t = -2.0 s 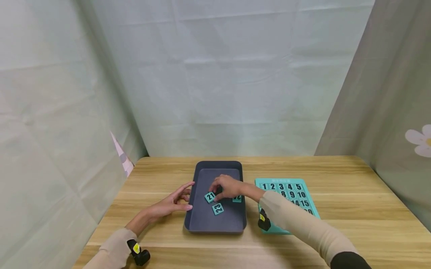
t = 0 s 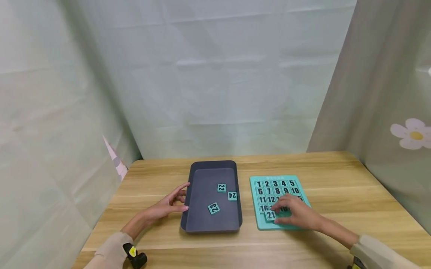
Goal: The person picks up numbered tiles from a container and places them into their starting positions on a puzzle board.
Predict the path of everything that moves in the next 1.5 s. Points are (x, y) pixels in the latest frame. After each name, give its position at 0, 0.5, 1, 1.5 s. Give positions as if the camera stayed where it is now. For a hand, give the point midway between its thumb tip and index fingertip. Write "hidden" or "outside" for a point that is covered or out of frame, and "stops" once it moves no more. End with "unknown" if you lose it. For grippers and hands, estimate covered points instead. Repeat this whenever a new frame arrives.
right hand: (265, 218) (264, 220) (261, 221) (254, 207)

